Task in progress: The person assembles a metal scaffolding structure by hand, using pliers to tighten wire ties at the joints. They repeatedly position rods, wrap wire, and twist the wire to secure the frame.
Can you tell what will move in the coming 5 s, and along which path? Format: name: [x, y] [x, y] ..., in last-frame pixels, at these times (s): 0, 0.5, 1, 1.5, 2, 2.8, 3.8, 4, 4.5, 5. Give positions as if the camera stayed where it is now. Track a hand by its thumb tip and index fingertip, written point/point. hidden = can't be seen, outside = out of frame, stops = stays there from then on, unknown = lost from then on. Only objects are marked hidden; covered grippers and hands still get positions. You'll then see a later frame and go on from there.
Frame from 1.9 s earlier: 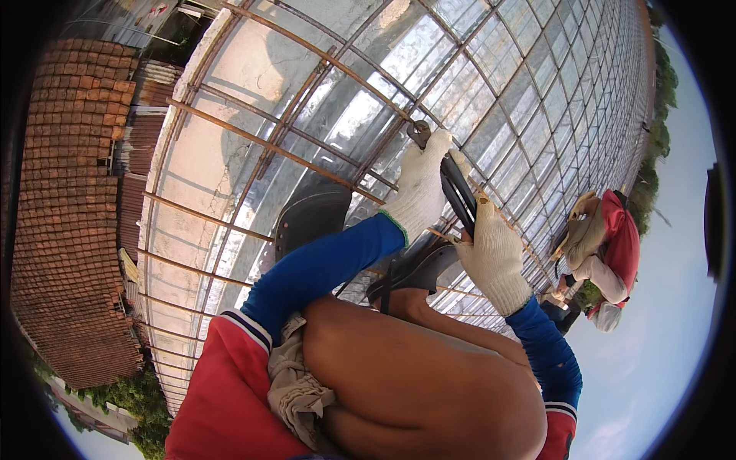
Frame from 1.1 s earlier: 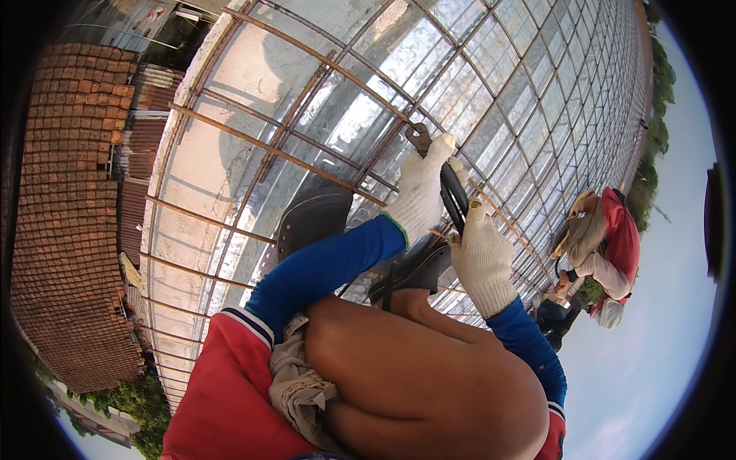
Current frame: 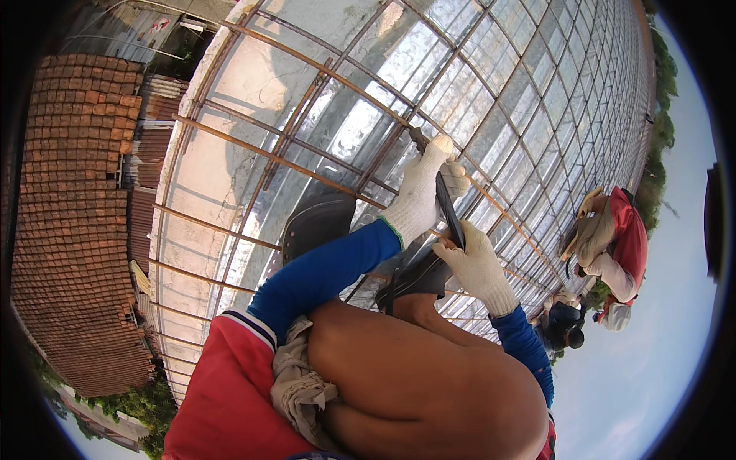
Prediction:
black-handled steel pliers: [442, 187] [438, 184] [440, 184] [438, 192] [438, 189] [432, 197] [422, 198] [418, 201] [436, 185] [449, 159]
left hand: [440, 141]/[443, 160] [435, 140]/[436, 156] [437, 137]/[437, 158] [440, 142]/[438, 160] [442, 141]/[434, 155] [433, 140]/[434, 160] [435, 145]/[429, 163] [432, 143]/[428, 161] [436, 123]/[443, 142] [445, 108]/[446, 118]
right hand: [437, 246]/[452, 232] [435, 254]/[447, 251] [442, 242]/[448, 248] [431, 239]/[453, 227] [438, 240]/[460, 227] [431, 238]/[431, 252] [411, 237]/[424, 227] [406, 233]/[419, 232] [447, 241]/[431, 239] [524, 258]/[522, 250]

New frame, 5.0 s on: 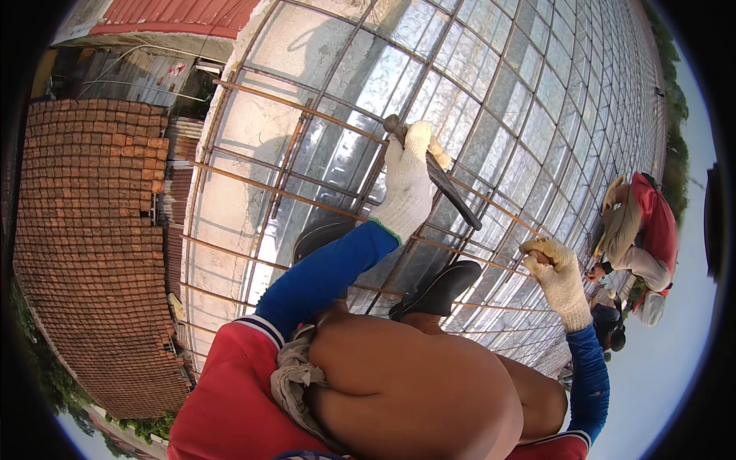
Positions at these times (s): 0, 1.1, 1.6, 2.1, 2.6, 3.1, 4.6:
black-handled steel pliers: [435, 172] [340, 166] [352, 164] stops
thin metal tie wire: hidden [495, 233] [508, 222] [477, 251] [472, 239] [446, 230] [428, 181]
left hand: [421, 124]/[426, 134] [369, 138]/[347, 143] [485, 184]/[503, 166] [456, 248]/[441, 249] [446, 246]/[436, 240] [426, 240]/[415, 235] [428, 164]/[419, 150]
right hand: [527, 260]/[526, 252] [513, 266]/[513, 264] [518, 263]/[517, 259] [493, 286]/[495, 267] [497, 256]/[514, 223] [466, 258]/[460, 238] [438, 206]/[424, 207]

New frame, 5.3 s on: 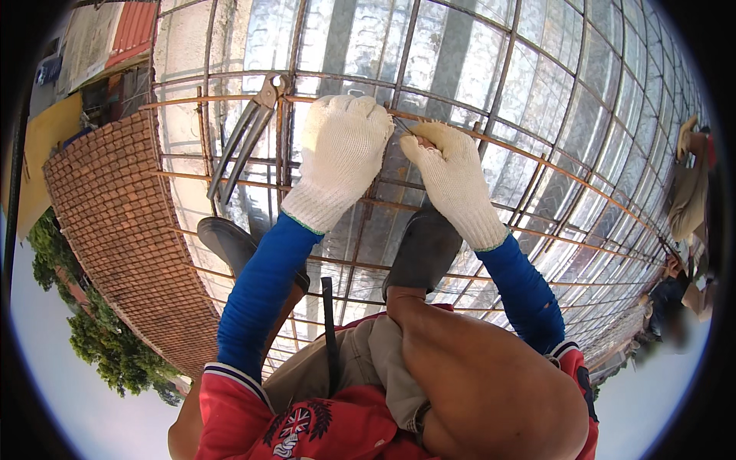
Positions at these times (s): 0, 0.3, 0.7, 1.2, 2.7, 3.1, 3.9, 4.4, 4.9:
thin metal tie wire: [403, 125] [402, 130] [407, 124] [407, 128] [397, 110] [394, 106] [406, 117] [396, 133] [394, 152]
left hand: [381, 130]/[378, 116] [389, 144]/[390, 121] [389, 128]/[391, 113] [383, 116]/[378, 107] [406, 136]/[398, 113] [414, 119]/[398, 113] [381, 121]/[382, 100] [386, 127]/[391, 115] [374, 119]/[361, 102]
right hand: [402, 142]/[409, 137] [403, 138]/[411, 127] [412, 139]/[418, 130] [432, 149]/[435, 140] [398, 103]/[408, 98] [394, 95]/[408, 95] [431, 118]/[437, 115] [402, 166]/[416, 156] [397, 214]/[407, 177]

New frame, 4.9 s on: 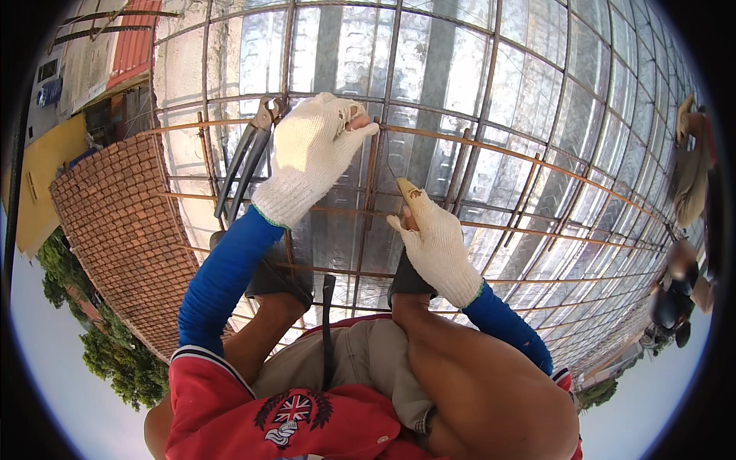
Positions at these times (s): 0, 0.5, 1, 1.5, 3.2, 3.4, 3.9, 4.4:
black-handled steel pliers: [245, 155] [245, 155] [251, 164] [386, 102] [441, 192] [436, 197] [453, 179] [442, 197]
thin metal tie wire: [389, 163] [390, 138] [406, 153] [420, 167] hidden hidden hidden hidden
left hand: [366, 133]/[354, 117] [424, 162]/[417, 152] [432, 194]/[437, 178] [444, 236]/[429, 230] [432, 185]/[457, 192] [432, 175]/[459, 186] [447, 167]/[473, 189] [434, 169]/[439, 181]
right hand: [396, 223]/[403, 187] [376, 163]/[381, 146] [250, 145]/[269, 158] [466, 144]/[461, 102] [442, 201]/[457, 132] [459, 283]/[454, 156] [507, 229]/[495, 175] [456, 241]/[467, 233]

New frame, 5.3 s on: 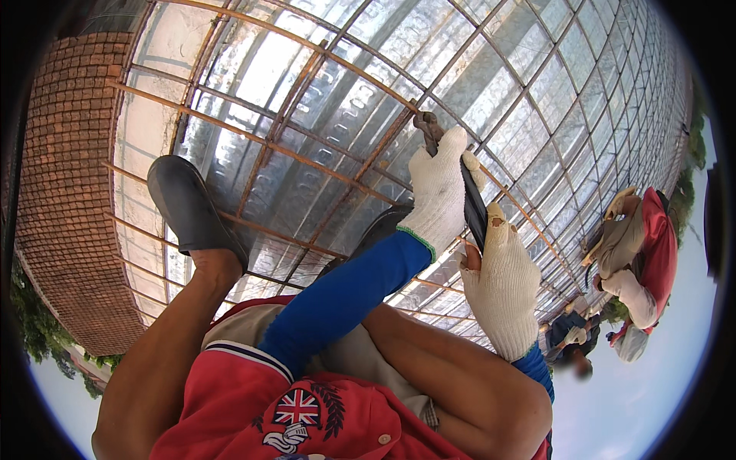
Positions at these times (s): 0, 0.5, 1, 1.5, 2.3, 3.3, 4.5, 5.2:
black-handled steel pliers: [469, 195] [461, 194] [471, 191] [454, 198] [459, 199] [456, 192] [445, 198] [444, 201]
right hand: [469, 249]/[491, 213] [468, 245]/[455, 251] [465, 249]/[499, 204] [449, 259]/[436, 247] [458, 255]/[446, 250] [441, 243]/[466, 236] [444, 246]/[430, 256] [440, 297]/[439, 253]

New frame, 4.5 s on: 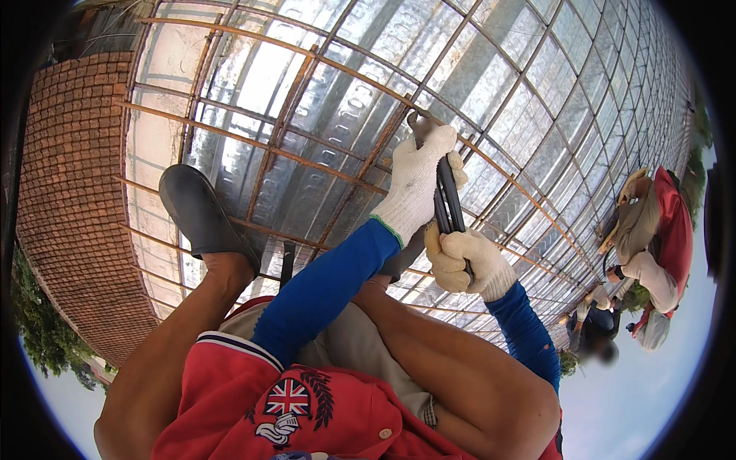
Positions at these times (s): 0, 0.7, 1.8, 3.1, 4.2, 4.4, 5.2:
black-handled steel pliers: [445, 190] [447, 194] [432, 187] [437, 189] [428, 182] stops
left hand: [452, 128]/[446, 137] [453, 133]/[447, 144] [435, 124]/[433, 135] [446, 130]/[432, 147] [436, 122]/[434, 139] stops
right hand: [448, 238]/[435, 249] [451, 290]/[449, 246] [425, 264]/[436, 262] [427, 231]/[443, 235] [411, 239]/[423, 239] [421, 245]/[420, 249] [412, 242]/[418, 247]

